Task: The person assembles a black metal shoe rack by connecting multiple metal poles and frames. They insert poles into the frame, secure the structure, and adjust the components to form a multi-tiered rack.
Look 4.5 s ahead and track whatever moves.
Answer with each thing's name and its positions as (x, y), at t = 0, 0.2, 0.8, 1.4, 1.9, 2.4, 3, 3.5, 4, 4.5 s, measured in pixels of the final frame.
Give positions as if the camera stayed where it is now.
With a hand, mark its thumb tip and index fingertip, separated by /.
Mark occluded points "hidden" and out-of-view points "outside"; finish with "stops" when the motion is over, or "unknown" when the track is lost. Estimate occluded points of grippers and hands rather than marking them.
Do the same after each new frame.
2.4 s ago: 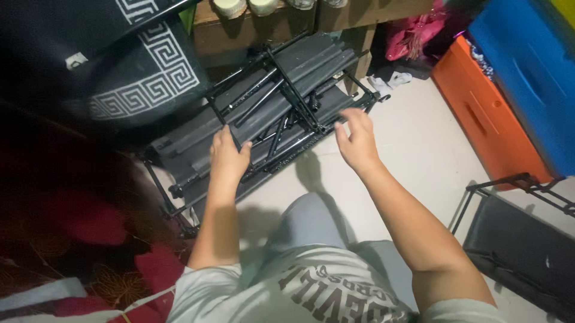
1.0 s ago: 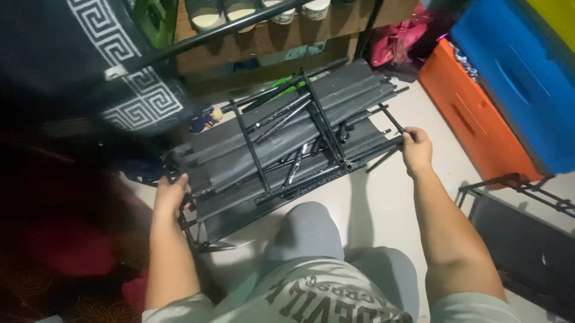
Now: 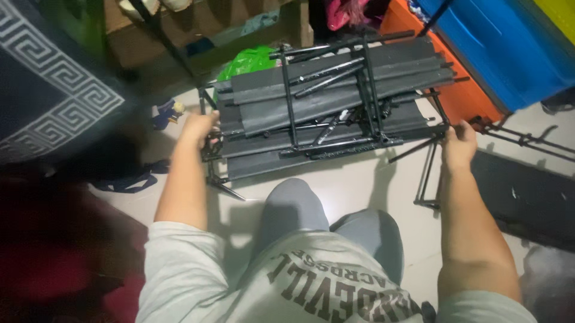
black shoe rack with stacked fabric shelves: (328, 108) (324, 114) (325, 109) (351, 88) (343, 98) (335, 87) (333, 90) (320, 109) (333, 96) (361, 104)
short black pole: (436, 18) (437, 13) outside outside hidden hidden outside outside outside outside
short black pole: (171, 49) (175, 48) (186, 44) (195, 40) (207, 63) (209, 62) (195, 29) (175, 59) (150, 57) hidden
left hand: (217, 113)/(216, 120) (215, 119)/(211, 120) (213, 103)/(200, 98) (222, 84)/(211, 76) (229, 88)/(224, 79) (229, 86)/(221, 76) (222, 77)/(212, 74) (206, 80)/(202, 83) (373, 40)/(367, 9) outside
right hand: (449, 128)/(458, 120) (443, 136)/(458, 127) (494, 119)/(509, 115) (233, 55)/(232, 48) (185, 63)/(198, 75) (189, 61)/(194, 67) (167, 27)/(176, 40) (310, 58)/(318, 63) (420, 30)/(431, 24) (405, 37)/(407, 30)

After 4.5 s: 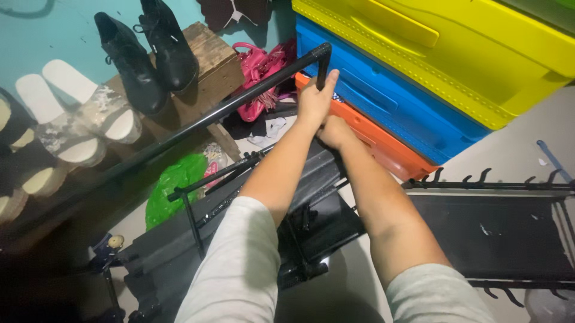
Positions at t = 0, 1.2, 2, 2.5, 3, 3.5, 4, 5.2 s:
black shoe rack with stacked fabric shelves: (292, 220) (289, 208) (237, 298) stops
long black pole with white sticker: (171, 142) (156, 138) (73, 12) (206, 106) (471, 42) (559, 31) outside outside
short black pole: (321, 90) (303, 89) (361, 86) (450, 275) outside (67, 278) (9, 225) (354, 301)
short black pole: hidden hidden hidden outside outside (45, 53) (137, 137) outside
left hand: (336, 73)/(329, 89) (307, 68)/(310, 79) (394, 69)/(375, 98) (529, 251)/(493, 254) outside/(454, 293) (102, 272)/(103, 225) (93, 237)/(126, 211) (373, 312)/(364, 301)
right hand: (314, 131)/(314, 123) (294, 136)/(302, 127) (453, 82)/(435, 54) outside outside outside outside outside/(570, 317)

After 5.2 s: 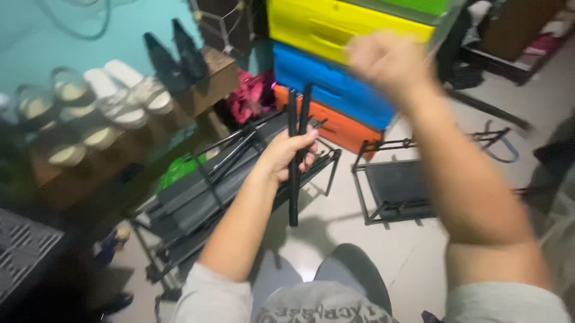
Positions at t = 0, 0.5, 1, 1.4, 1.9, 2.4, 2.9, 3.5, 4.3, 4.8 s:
long black pole with white sticker: (458, 97) (390, 120) (371, 138) (366, 141) (324, 147) (277, 152) (270, 155) (270, 167) (244, 153) (264, 165)
short black pole: (303, 135) (334, 139) (311, 158) (309, 136) (358, 132) (310, 142) (298, 150) (307, 161) (296, 163) (276, 172)
short black pole: (293, 161) (323, 142) (302, 155) (303, 132) (355, 127) (307, 138) (295, 146) (304, 156) (287, 157) (275, 166)
left hand: (313, 135)/(309, 137) (340, 158)/(338, 152) (315, 175)/(316, 170) (314, 152)/(308, 142) (358, 141)/(360, 122) (312, 150)/(323, 137) (301, 153)/(316, 144) (313, 171)/(322, 157) (307, 173)/(314, 167) (293, 170)/(296, 169)
right hand: (355, 46)/(356, 62) (286, 226)/(305, 206) (400, 128)/(407, 123) (370, 135)/(365, 134) (319, 149)/(303, 146) (381, 152)/(379, 143) (380, 141)/(379, 139) (381, 153)/(381, 150) (350, 186)/(359, 181) (367, 183)/(376, 183)

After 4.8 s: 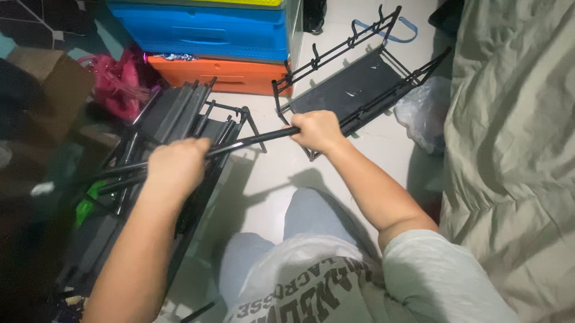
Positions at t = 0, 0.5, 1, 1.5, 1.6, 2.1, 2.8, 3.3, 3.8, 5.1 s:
long black pole with white sticker: (162, 163) (218, 131) (232, 123) (280, 98) (282, 96) (190, 131) (105, 100) (144, 101) (30, 90) (213, 111)
short black pole: (180, 166) (155, 149) (137, 148) (130, 148) (130, 145) (170, 135) (160, 141) (143, 116) (38, 102) (192, 131)
short black pole: (175, 160) (151, 143) (131, 144) (124, 143) (124, 141) (164, 132) (153, 127) (141, 108) (27, 97) (183, 128)
left hand: (199, 154)/(203, 152) (160, 149)/(163, 140) (145, 159)/(135, 142) (134, 163)/(128, 138) (137, 159)/(126, 135) (170, 146)/(165, 127) (141, 118)/(147, 115) (138, 93)/(146, 96) outside (208, 142)/(207, 138)
right hand: (289, 132)/(298, 129) (326, 106)/(338, 102) (361, 98)/(361, 88) (402, 66)/(400, 57) (404, 61)/(401, 52) (318, 112)/(324, 97) (239, 159)/(253, 156) (240, 165)/(235, 149) (260, 193)/(248, 175) outside

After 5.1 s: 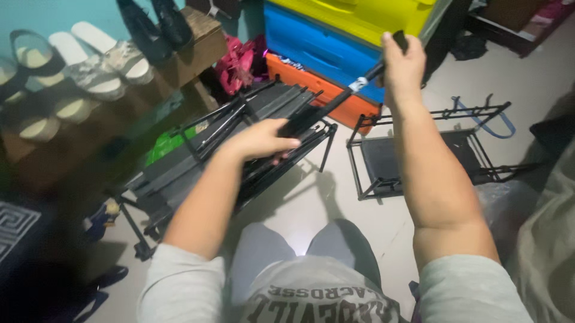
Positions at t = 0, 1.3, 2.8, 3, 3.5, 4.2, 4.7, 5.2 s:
long black pole with white sticker: (305, 124) (167, 89) (212, 95) (206, 95) (223, 65) outside (252, 28) (240, 54)
short black pole: (286, 133) (162, 102) (252, 145) (249, 145) (250, 132) (290, 81) (293, 78) (286, 99)
short black pole: (280, 128) (154, 104) (248, 149) (245, 151) (245, 143) (285, 92) (291, 85) (286, 108)
left hand: (295, 146)/(293, 143) (173, 79)/(171, 67) (245, 128)/(245, 120) (246, 128)/(247, 120) (245, 115)/(250, 108) (273, 151)/(248, 123) (271, 165)/(255, 147) (269, 157)/(252, 151)
right hand: (393, 36)/(398, 35) (295, 153)/(291, 149) (260, 131)/(256, 134) (258, 132)/(253, 137) (250, 148)/(243, 135) (281, 102)/(284, 99) (288, 91)/(284, 85) (282, 112)/(282, 108)

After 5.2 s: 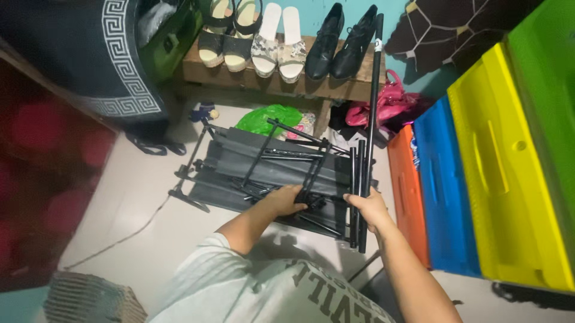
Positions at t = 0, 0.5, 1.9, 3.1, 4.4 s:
long black pole with white sticker: (371, 130) (276, 136) (201, 163) (348, 189) (322, 236)
short black pole: (361, 193) (269, 194) (204, 191) (283, 200) (325, 229)
short black pole: (353, 197) (262, 196) (194, 193) (280, 194) (323, 223)
left hand: (305, 207)/(301, 188) (258, 192)/(265, 189) (205, 191)/(206, 182) (277, 208)/(290, 184) (259, 196)/(265, 179)
right hand: (346, 197)/(351, 194) (257, 202)/(260, 192) (226, 197)/(229, 194) (295, 180)/(297, 178) (316, 231)/(311, 220)

